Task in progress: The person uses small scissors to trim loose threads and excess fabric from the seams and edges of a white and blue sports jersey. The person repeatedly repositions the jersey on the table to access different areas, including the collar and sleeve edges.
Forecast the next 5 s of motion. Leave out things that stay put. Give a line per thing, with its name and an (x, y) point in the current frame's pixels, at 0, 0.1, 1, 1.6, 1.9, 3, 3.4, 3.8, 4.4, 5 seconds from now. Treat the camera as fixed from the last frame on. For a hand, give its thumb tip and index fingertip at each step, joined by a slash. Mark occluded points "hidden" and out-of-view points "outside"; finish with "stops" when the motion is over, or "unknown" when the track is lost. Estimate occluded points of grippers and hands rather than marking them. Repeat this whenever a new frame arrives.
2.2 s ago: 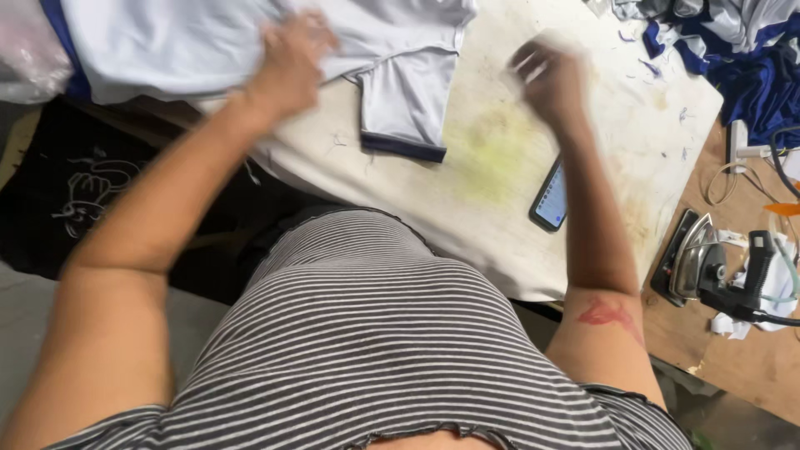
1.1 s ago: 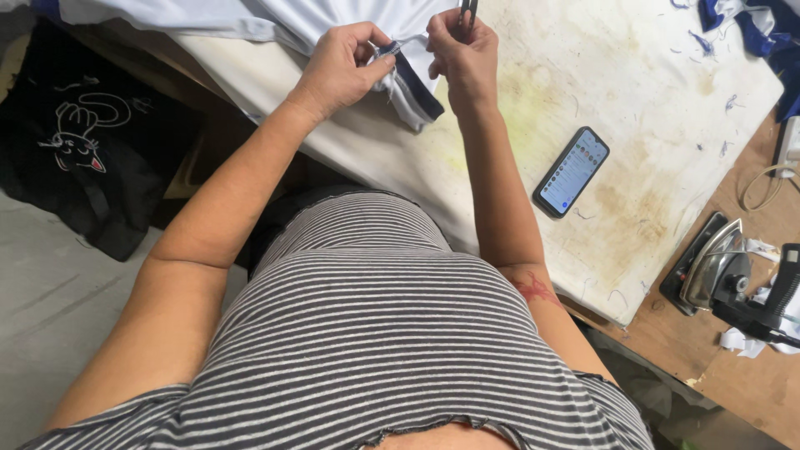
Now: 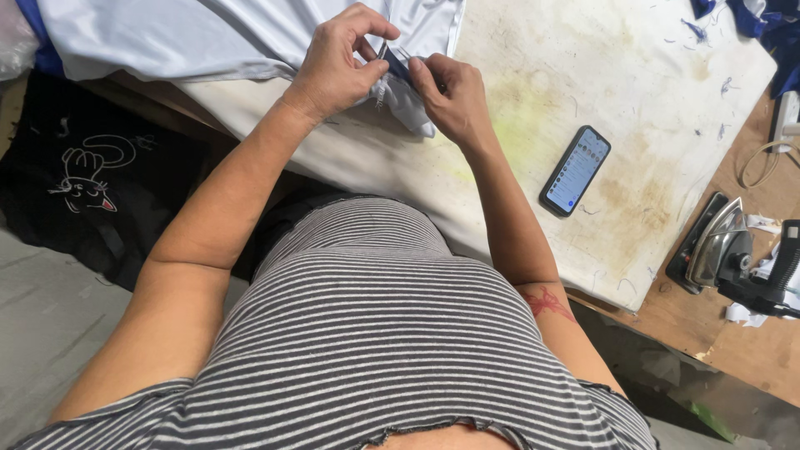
white and blue sports jersey: (275, 31) (272, 30) (243, 49) (262, 49) (265, 49) (310, 34) (317, 20) (320, 42) (302, 57) (344, 35)
small thread-snip scissors: (419, 70) (415, 66) (400, 69) (404, 71) (431, 81) (440, 87) (429, 37) (416, 49) (420, 84) (418, 76)
left hand: (385, 62)/(395, 37) (385, 63)/(397, 38) (366, 83)/(382, 44) (378, 75)/(399, 32) (385, 58)/(377, 45) (402, 17)/(403, 24) (417, 1)/(409, 15) (413, 20)/(406, 35) unknown
right hand: (417, 60)/(427, 85) (410, 62)/(422, 91) (404, 70)/(404, 98) (402, 70)/(413, 88) (408, 73)/(421, 73) (443, 88)/(448, 86) (422, 42)/(442, 42) (408, 49)/(426, 49) (403, 76)/(415, 78) (409, 69)/(420, 72)

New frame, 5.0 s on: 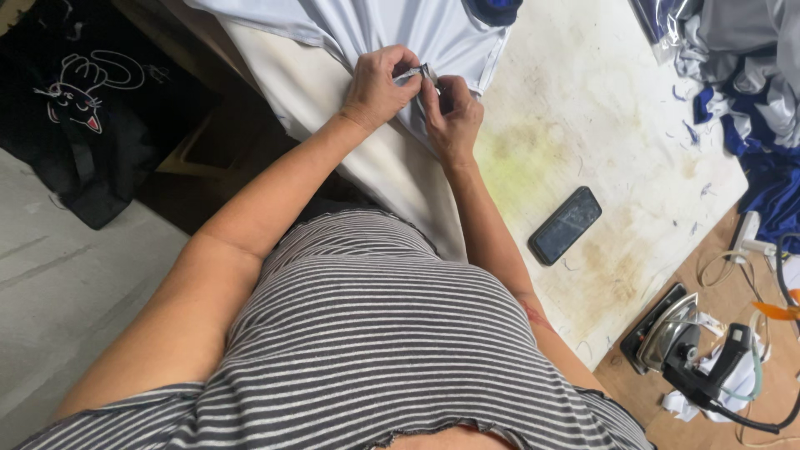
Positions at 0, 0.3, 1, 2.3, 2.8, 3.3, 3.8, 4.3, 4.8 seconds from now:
white and blue sports jersey: (369, 22) (372, 20) outside hidden (420, 25) (403, 31) (394, 45) (389, 27) outside
small thread-snip scissors: (434, 85) (441, 76) (432, 110) (629, 139) (547, 128) (492, 89) (344, 58) (428, 82) (392, 68)
left hand: (423, 69)/(417, 60) (431, 64)/(423, 55) (281, 17)/outside unknown
right hand: (426, 75)/(437, 81) (435, 71)/(440, 78) (426, 121)/(446, 114) (620, 114)/(619, 125) (531, 118)/(533, 123) (481, 75)/(480, 70) (348, 64)/(344, 52) (421, 81)/(428, 84) (403, 60)/(393, 91)

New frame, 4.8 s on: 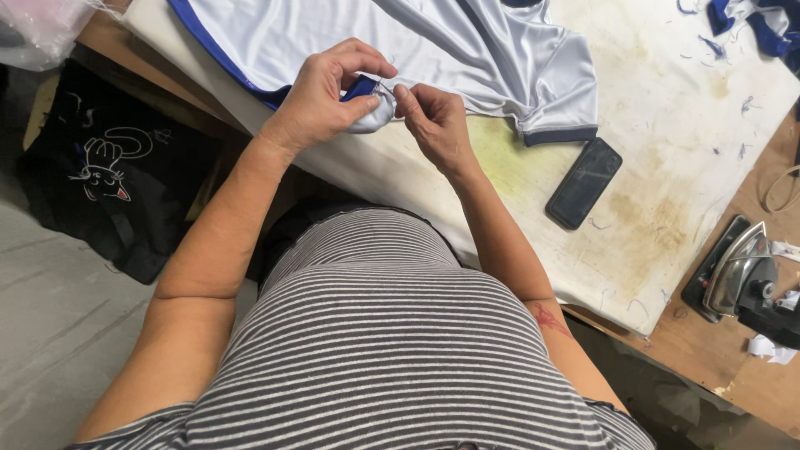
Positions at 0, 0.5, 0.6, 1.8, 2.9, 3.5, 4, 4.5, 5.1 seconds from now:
white and blue sports jersey: (394, 44) (397, 46) (399, 46) (383, 32) (341, 7) (338, 10) (319, 36) (326, 21) (308, 73)
small thread-snip scissors: (392, 93) (390, 94) (391, 94) (436, 114) (416, 135) (401, 146) (505, 111) (556, 173) (495, 142)
left hand: (379, 102)/(396, 74) (382, 111)/(397, 83) (380, 115)/(396, 85) (213, 11)/outside (144, 8)/(147, 1) outside outside (315, 61)/(347, 33) (419, 115)/(421, 114)
right hand: (399, 88)/(397, 113) (398, 94)/(395, 123) (402, 95)/(396, 124) (503, 129)/(526, 112) (398, 125)/(398, 121) (388, 142)/(386, 137) (498, 105)/(498, 95) (541, 159)/(539, 167) (478, 138)/(471, 146)

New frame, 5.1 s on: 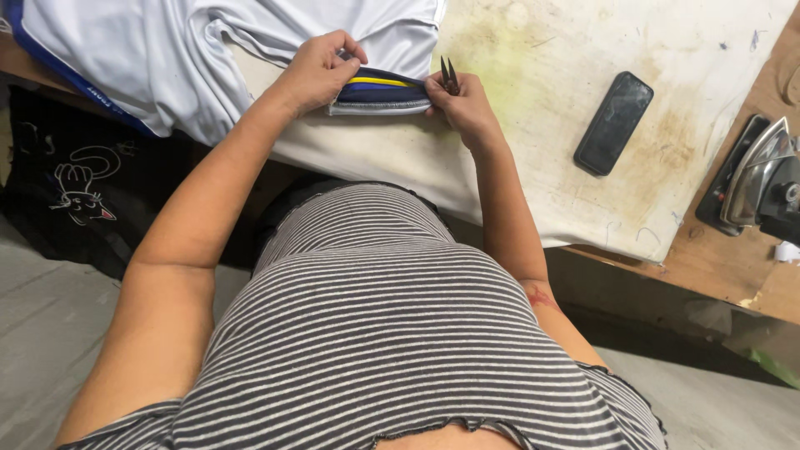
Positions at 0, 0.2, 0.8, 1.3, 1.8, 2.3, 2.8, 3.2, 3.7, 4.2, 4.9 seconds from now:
white and blue sports jersey: (225, 44) (223, 45) outside (220, 30) (211, 60) (211, 61) (218, 68) (210, 67) (210, 73) stops
small thread-snip scissors: (450, 77) (445, 75) outside (462, 72) (465, 34) (420, 81) (407, 71) (359, 63) (356, 69) (384, 62) (365, 71)
left hand: (357, 65)/(361, 64) (352, 71)/(359, 72) outside (332, 121)/(345, 39) (351, 87)/(348, 49) (332, 26)/(329, 32) (328, 60)/(336, 57) (327, 47)/(323, 51) (331, 50)/(324, 53) (317, 62)/(319, 60) (318, 57)/(313, 56)
right hand: (428, 77)/(423, 87) (425, 78)/(425, 91) outside (436, 68)/(440, 59) (428, 35)/(432, 39) (398, 94)/(408, 67) (400, 81)/(396, 60) (352, 76)/(371, 64) (351, 81)/(370, 75) (363, 61)/(379, 61) (359, 77)/(379, 72)

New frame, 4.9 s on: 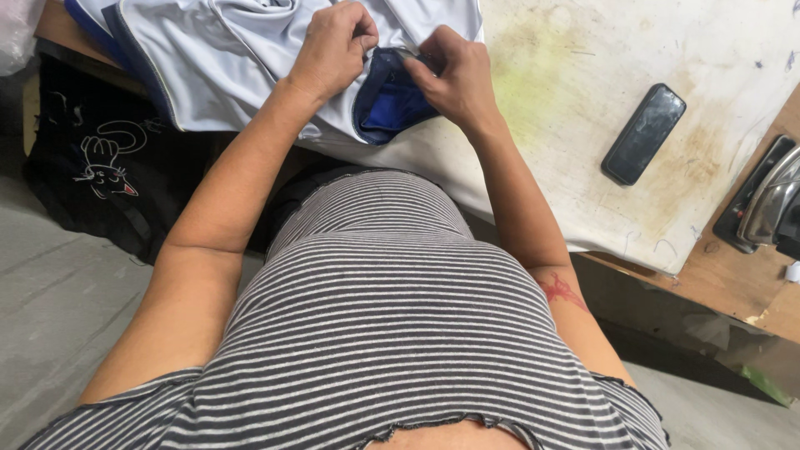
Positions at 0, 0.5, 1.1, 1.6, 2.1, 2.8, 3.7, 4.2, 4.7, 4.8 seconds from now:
white and blue sports jersey: (269, 50) (270, 52) (278, 51) (264, 53) (254, 52) (259, 57) (269, 36) (307, 28) (301, 55) (295, 52)
small thread-snip scissors: (414, 56) (404, 52) (463, 47) (549, 73) (461, 73) (461, 77) (473, 64) (474, 68) (500, 68) (483, 74)
left hand: (371, 38)/(367, 37) (373, 31)/(370, 32) (392, 74)/(403, 43) (421, 73)/(432, 54) (421, 38)/(415, 36) (435, 36)/(431, 36) (431, 76)/(429, 77) (293, 36)/outside (220, 63)/(212, 43) (334, 134)/(331, 104)
right hand: (410, 60)/(428, 58) (405, 55)/(419, 54) (454, 46)/(465, 46) (519, 81)/(523, 85) (444, 70)/(455, 62) (453, 77)/(466, 88) (459, 60)/(476, 62) (460, 63)/(471, 59) (487, 68)/(481, 55) (482, 87)/(469, 65)

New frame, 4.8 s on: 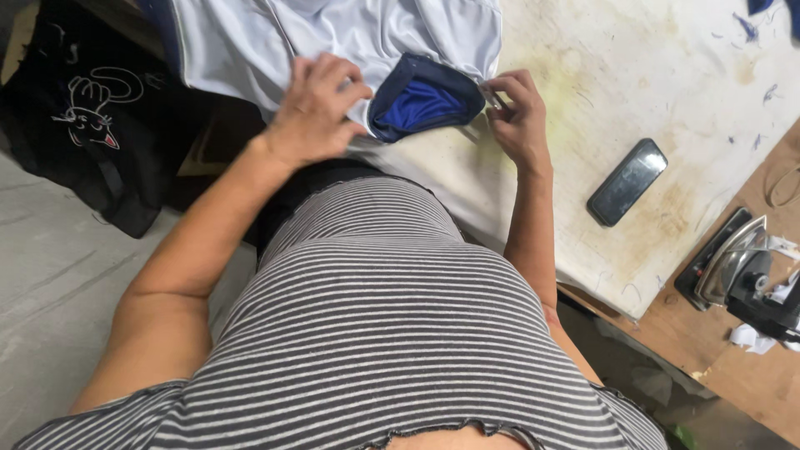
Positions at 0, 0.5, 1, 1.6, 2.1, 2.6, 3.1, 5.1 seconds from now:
white and blue sports jersey: (331, 44) (332, 37) (324, 56) (315, 56) (315, 57) (309, 51) (308, 51) (323, 52)
small thread-snip scissors: (498, 101) (493, 50) (458, 57) (454, 70) (425, 68) (421, 65) (421, 58) (525, 69)
left hand: (351, 128)/(355, 99) (337, 53)/(338, 22) (393, 66)/(404, 60) (398, 49)/(389, 48) (405, 52)/(398, 51) (399, 34)/(394, 39) (403, 34)/(396, 38) (435, 62)/(430, 45)
right hand: (494, 112)/(486, 91) (485, 49)/(486, 43) (439, 44)/(438, 40) (442, 59)/(444, 63) (414, 72)/(429, 72) (414, 71)/(430, 70) (411, 62)/(426, 64) (501, 43)/(513, 44)

